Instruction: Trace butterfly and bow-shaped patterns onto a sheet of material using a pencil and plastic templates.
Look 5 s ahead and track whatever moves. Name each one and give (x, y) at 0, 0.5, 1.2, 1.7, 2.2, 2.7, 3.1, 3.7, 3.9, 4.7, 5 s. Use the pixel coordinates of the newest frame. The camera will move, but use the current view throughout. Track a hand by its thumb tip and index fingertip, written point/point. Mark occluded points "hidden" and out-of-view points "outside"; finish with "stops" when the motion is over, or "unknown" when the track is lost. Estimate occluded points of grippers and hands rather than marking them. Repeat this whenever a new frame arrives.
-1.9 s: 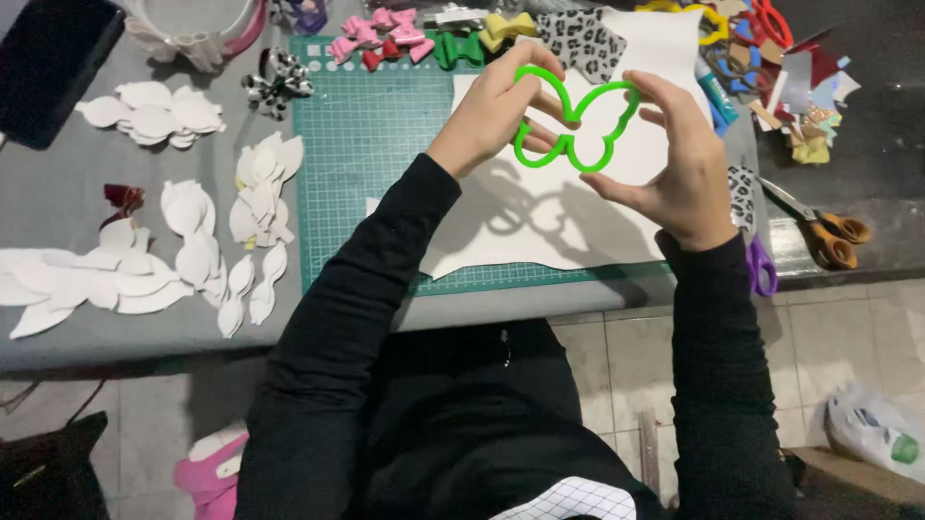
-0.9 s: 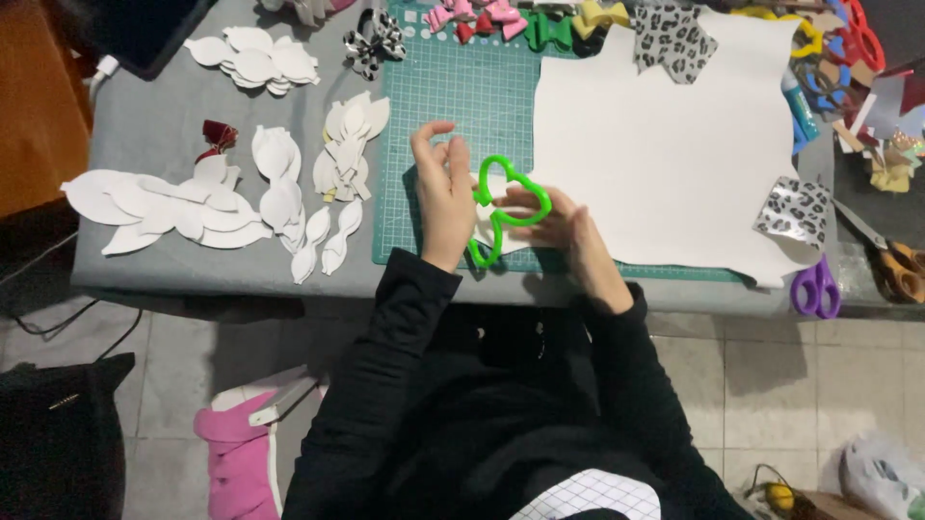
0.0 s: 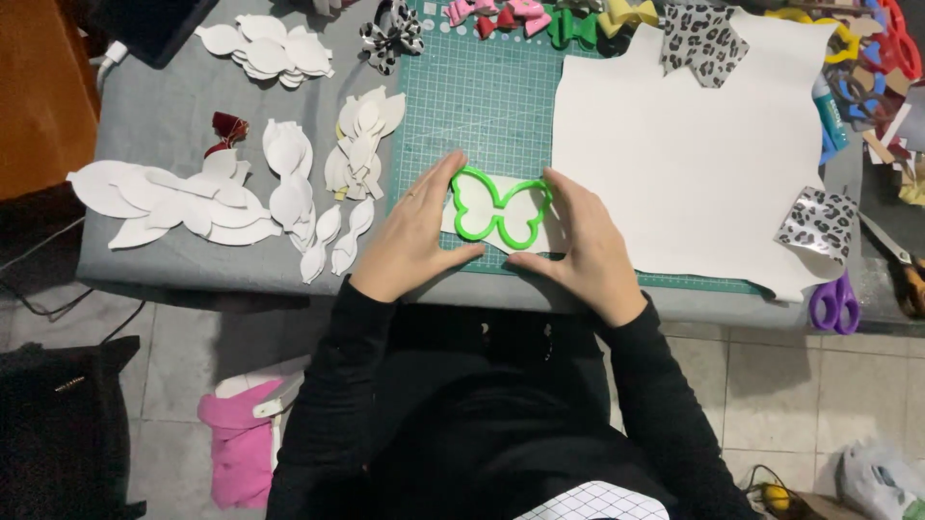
left hand: (481, 248)/(456, 154) (483, 240)/(444, 141) (483, 239)/(440, 137) (485, 238)/(442, 140) (486, 240)/(440, 140) (485, 243)/(441, 141) (485, 255)/(441, 143) (479, 243)/(443, 142) (475, 237)/(443, 143) (464, 234)/(448, 146) (464, 234)/(448, 147)
right hand: (511, 258)/(551, 171) (519, 246)/(560, 164) (517, 242)/(567, 161) (519, 241)/(570, 162) (519, 244)/(569, 163) (520, 244)/(567, 166) stops

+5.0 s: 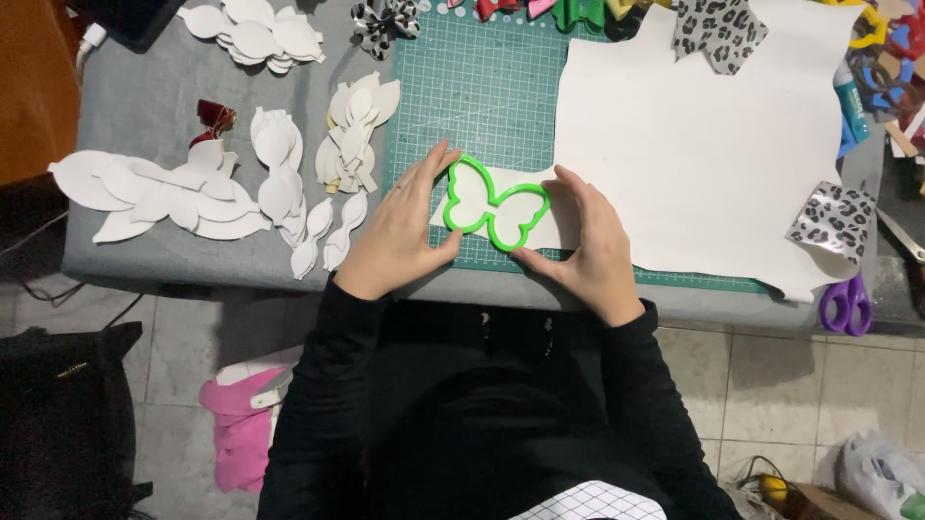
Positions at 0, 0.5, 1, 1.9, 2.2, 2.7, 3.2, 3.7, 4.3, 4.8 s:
left hand: (459, 231)/(441, 140) (461, 231)/(441, 139) (469, 231)/(441, 140) (474, 229)/(438, 137) (473, 230)/(440, 138) (476, 231)/(445, 146) (475, 233)/(463, 158) (476, 235)/(472, 163) stops
right hand: (513, 249)/(563, 165) (514, 249)/(560, 164) (518, 242)/(568, 162) (520, 236)/(567, 158) (518, 238)/(566, 160) (520, 239)/(566, 160) (519, 242)/(565, 163) (523, 242)/(567, 167) (901, 269)/(921, 261) (872, 258)/(885, 251)

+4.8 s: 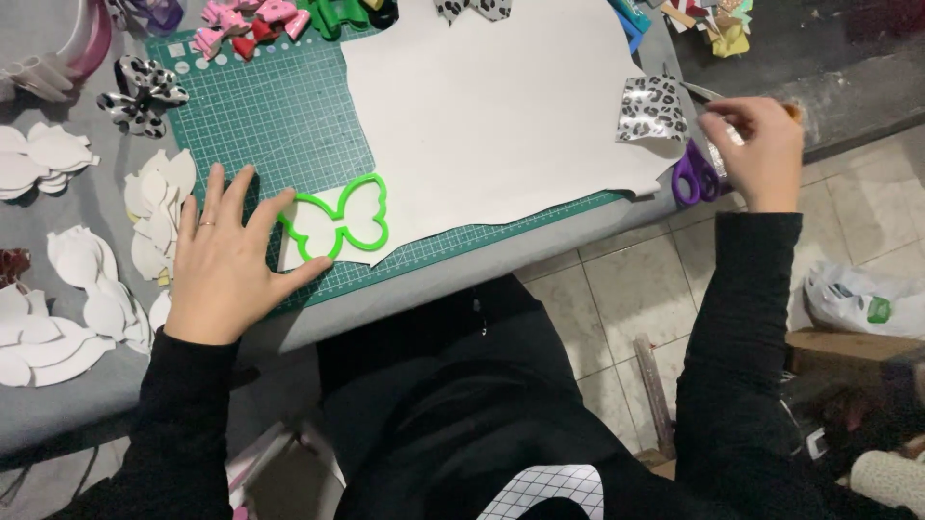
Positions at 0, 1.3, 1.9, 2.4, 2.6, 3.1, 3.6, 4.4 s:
brown pencil: hidden hidden hidden hidden hidden outside (332, 311) (330, 289)
large white sheet with leopard-print reverse: (497, 118) (479, 121) (489, 102) stops
right hand: (709, 125)/(718, 114) (540, 178)/(527, 153) outside unknown

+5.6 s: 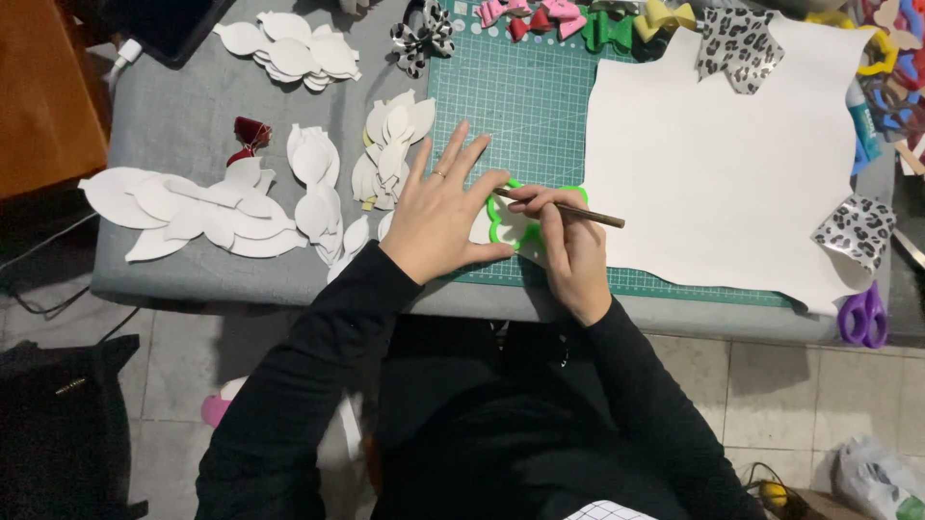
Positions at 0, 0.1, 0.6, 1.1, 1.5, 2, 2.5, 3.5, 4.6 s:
brown pencil: (561, 207) (563, 207) (569, 207) (568, 210) (569, 214) (581, 192) (584, 195) (528, 149) (544, 135)
right hand: (546, 205)/(531, 204) (550, 204)/(534, 204) (559, 204)/(543, 204) (558, 207)/(543, 208) (559, 211)/(544, 211) (574, 190)/(559, 197) (578, 193)/(563, 198) (519, 163)/(519, 177) (539, 137)/(532, 152)

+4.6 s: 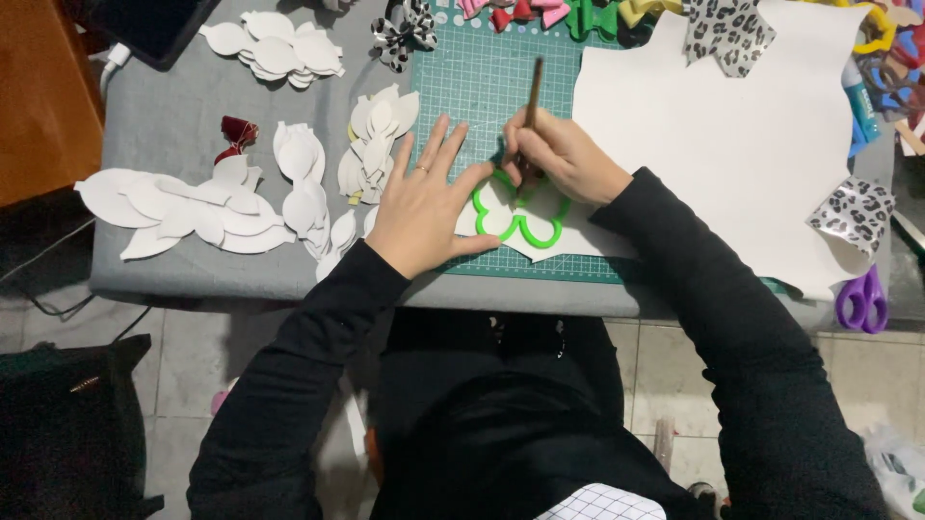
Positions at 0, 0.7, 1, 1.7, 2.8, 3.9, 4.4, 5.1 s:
brown pencil: (529, 130) (580, 216) (576, 218) (611, 217) (591, 230) (586, 167) stops
left hand: (496, 243)/(486, 172) (503, 245)/(491, 171) (520, 240)/(521, 192) (512, 234)/(506, 185) (513, 235)/(507, 184) (513, 233)/(507, 182) (511, 230)/(524, 191) (511, 232)/(524, 194)
right hand: (524, 132)/(518, 148) (534, 254)/(554, 182) (531, 253)/(552, 182) (579, 205)/(567, 181) (551, 215)/(576, 210) (547, 183)/(570, 173) stops

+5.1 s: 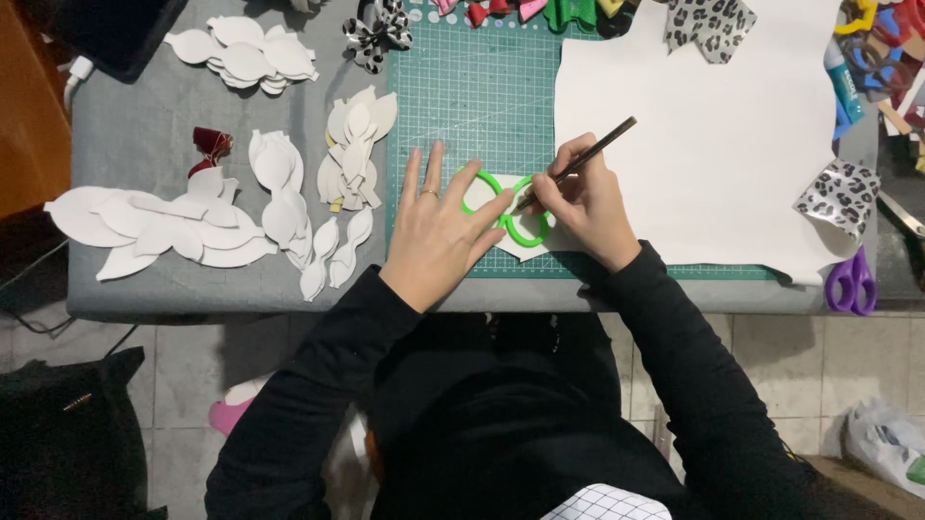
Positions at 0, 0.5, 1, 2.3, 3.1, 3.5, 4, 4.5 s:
brown pencil: (575, 165) (576, 166) (549, 159) (565, 274) (587, 184) (593, 167) (560, 172) (554, 160)
right hand: (538, 177)/(562, 167) (539, 179)/(562, 169) (532, 212)/(541, 185) (537, 248)/(546, 245) (547, 191)/(568, 184) (549, 178)/(569, 168) (542, 183)/(554, 166) (543, 185)/(550, 164)

